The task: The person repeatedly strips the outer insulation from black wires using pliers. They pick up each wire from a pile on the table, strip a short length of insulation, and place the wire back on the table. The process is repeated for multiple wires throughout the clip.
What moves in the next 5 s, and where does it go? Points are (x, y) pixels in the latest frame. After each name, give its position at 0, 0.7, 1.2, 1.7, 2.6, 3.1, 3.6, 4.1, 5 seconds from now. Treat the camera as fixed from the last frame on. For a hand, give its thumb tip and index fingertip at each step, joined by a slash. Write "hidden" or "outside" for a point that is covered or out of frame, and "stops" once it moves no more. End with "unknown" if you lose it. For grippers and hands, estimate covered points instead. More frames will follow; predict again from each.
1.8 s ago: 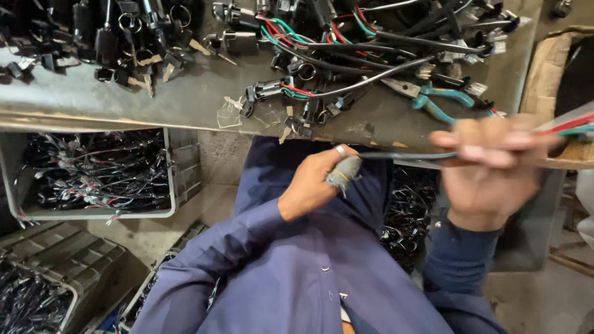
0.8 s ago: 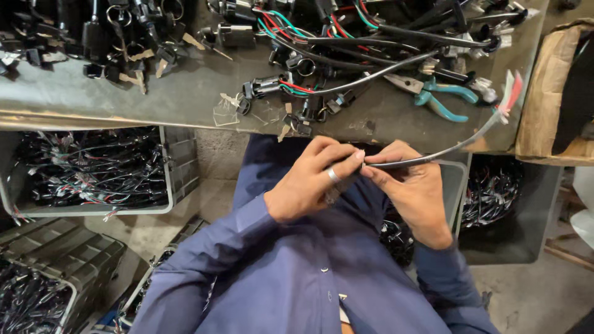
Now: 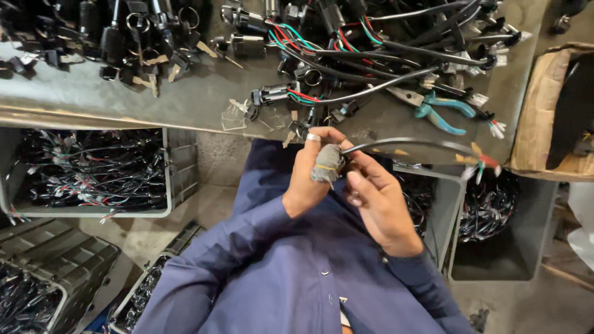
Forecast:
teal-handled pliers: (429, 105) (429, 105) (432, 105) (381, 192) (376, 180) (366, 183) (356, 184) (368, 182) (426, 95)
key switch with black cable: (379, 142) (402, 155) (399, 119) (393, 150) (368, 135) (360, 135) (363, 137) (390, 160) hidden
key switch with black cable: (334, 99) (334, 99) (334, 99) (334, 99) (334, 99) (334, 99) (334, 99) (334, 99) (322, 55)
left hand: (343, 153)/(341, 137) (372, 178)/(375, 155) (359, 156)/(360, 149) (358, 169)/(363, 155) (348, 176)/(344, 165) (326, 178)/(325, 157) (315, 175)/(318, 146) (352, 202)/(374, 168) (268, 97)/(285, 61)
right hand: (356, 180)/(351, 150) (372, 179)/(370, 164) (420, 126)/(451, 107) (376, 213)/(379, 180) (389, 189)/(380, 164) (367, 190)/(364, 175) (355, 198)/(356, 176) (349, 178)/(347, 165) (433, 117)/(434, 102)

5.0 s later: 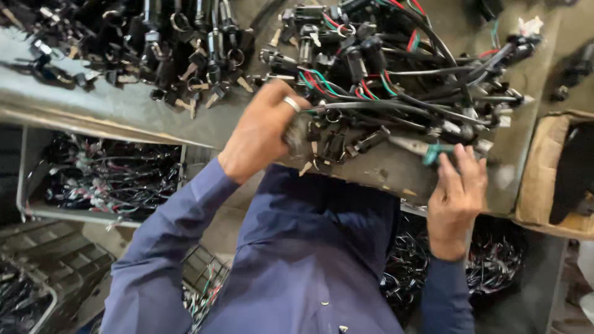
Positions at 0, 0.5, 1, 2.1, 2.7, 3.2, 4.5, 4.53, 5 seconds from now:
key switch with black cable: (343, 107) (339, 167) (384, 240) (416, 223) (418, 199) (404, 228) (399, 185) (405, 190) (393, 168)
left hand: (291, 136)/(312, 109) (311, 164)/(309, 129) (362, 233)/(383, 214) (369, 220)/(373, 215) (371, 216)/(379, 205) (364, 225)/(367, 206) (381, 218)/(384, 189) (384, 220)/(388, 192) (367, 195)/(368, 184)
right hand: (438, 173)/(440, 159) (371, 174)/(355, 161) (542, 239)/(493, 251) (478, 239)/(444, 231) (393, 203)/(387, 193) (369, 218)/(381, 205) (375, 220)/(373, 201) (375, 224)/(374, 205) (429, 180)/(456, 162)

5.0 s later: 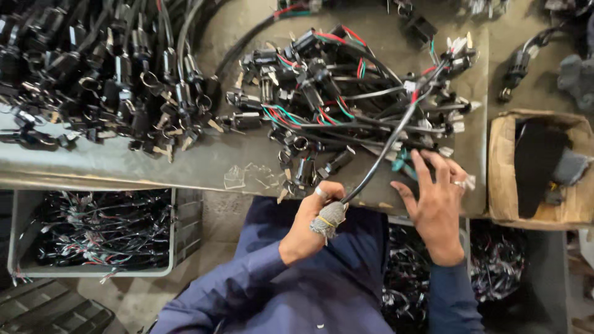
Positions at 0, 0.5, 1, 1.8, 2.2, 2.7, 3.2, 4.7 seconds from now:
teal-handled pliers: (405, 162) (357, 240) (368, 220) (358, 229) (356, 237) (352, 237) (367, 240) (389, 157)
key switch with black cable: (366, 180) (370, 185) (360, 181) (348, 189) (348, 187) (357, 197) (292, 154) hidden
left hand: (345, 208)/(344, 198) (340, 202)/(348, 198) (339, 224)/(343, 199) (330, 229)/(327, 211) (317, 229)/(319, 206) (335, 240)/(342, 219) (274, 206)/(271, 175) (362, 250)/(368, 234)
right hand: (397, 185)/(415, 166) (350, 255)/(352, 226) (373, 241)/(368, 213) (364, 242)/(359, 221) (355, 248)/(357, 234) (344, 243)/(339, 223) (356, 235)/(361, 223) (461, 227)/(435, 231)

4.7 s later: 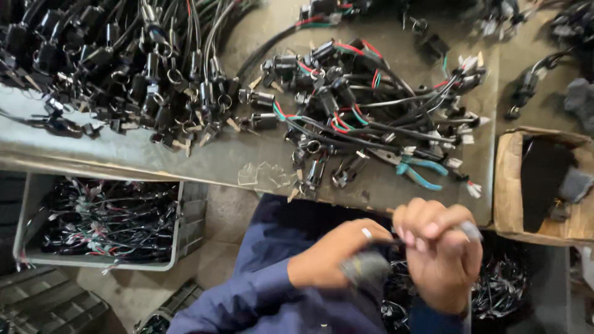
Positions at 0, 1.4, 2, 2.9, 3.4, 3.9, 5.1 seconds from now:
teal-handled pliers: (407, 165) (407, 165) (407, 165) (407, 165) (364, 252) (371, 237) (360, 245)
key switch with black cable: (404, 241) (399, 243) (388, 197) (375, 162) (384, 201) (401, 237) (365, 191)
left hand: (371, 262)/(377, 247) (346, 253)/(361, 228) (346, 223)/(350, 202) (332, 195)/(337, 195) (341, 224)/(347, 211) (345, 243)/(354, 223) (334, 235)/(331, 222)
right hand: (476, 244)/(449, 247) (361, 238)/(380, 214) (346, 244)/(348, 220) (408, 188)/(432, 173) (356, 274)/(359, 246) (372, 240)/(367, 222) (358, 255)/(357, 243)

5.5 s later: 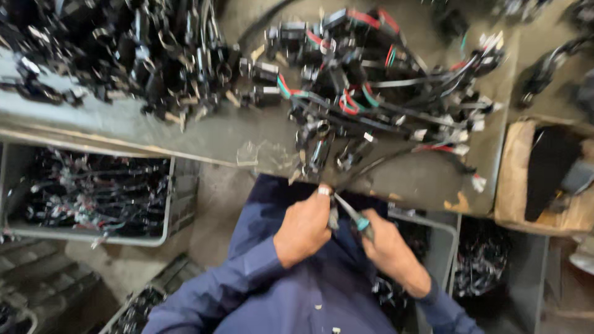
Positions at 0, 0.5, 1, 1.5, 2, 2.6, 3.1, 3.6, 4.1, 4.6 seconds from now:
teal-handled pliers: (359, 221) (351, 225) (356, 227) (357, 228) (406, 216) (401, 194) (418, 160) stops
key switch with black cable: (364, 169) (358, 174) (384, 200) (370, 176) (277, 73) hidden hidden hidden hidden hidden
key switch with black cable: hidden hidden hidden hidden hidden (383, 104) (415, 175) (407, 210) (352, 243) (422, 224)
left hand: (325, 216)/(327, 191) (316, 213)/(320, 190) (353, 239)/(366, 216) (331, 226)/(336, 183) (251, 156)/(241, 114) (322, 107)/(357, 86) (373, 200)/(384, 194) (348, 213)/(358, 198) (357, 209)/(359, 205) (368, 237)/(377, 223)
right hand: (362, 229)/(359, 220) (351, 238)/(353, 217) (336, 239)/(340, 217) (363, 238)/(354, 222) (385, 207)/(398, 197) (416, 204)/(414, 182) (524, 120)/(502, 117) (588, 218)/(548, 231) (512, 271)/(472, 284) outside

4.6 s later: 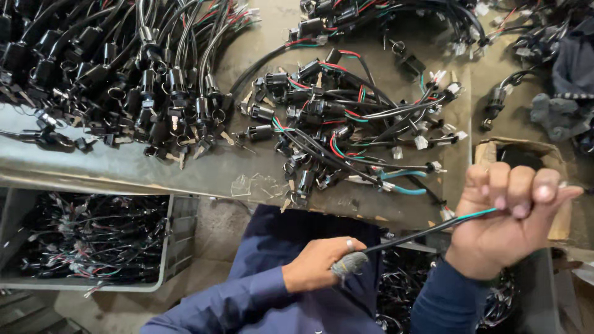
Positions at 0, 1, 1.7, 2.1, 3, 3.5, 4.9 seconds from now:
teal-handled pliers: (386, 179) (386, 179) (386, 179) (386, 179) (392, 206) (361, 240) (342, 256)
key switch with black cable: (399, 240) (382, 220) (358, 199) (379, 218) (332, 162) (376, 213) (339, 208)
left hand: (356, 261)/(363, 248) (341, 242)/(345, 220) (341, 230)/(344, 208) (344, 228)/(346, 215) (310, 189)/(314, 191) (338, 228)/(349, 216) (307, 253)/(307, 231)
right hand: (577, 188)/(529, 207) (345, 226)/(347, 223) (340, 242)/(337, 226) (353, 242)/(352, 230) (386, 218)/(407, 202) (367, 257)/(360, 228) (348, 267)/(346, 255)

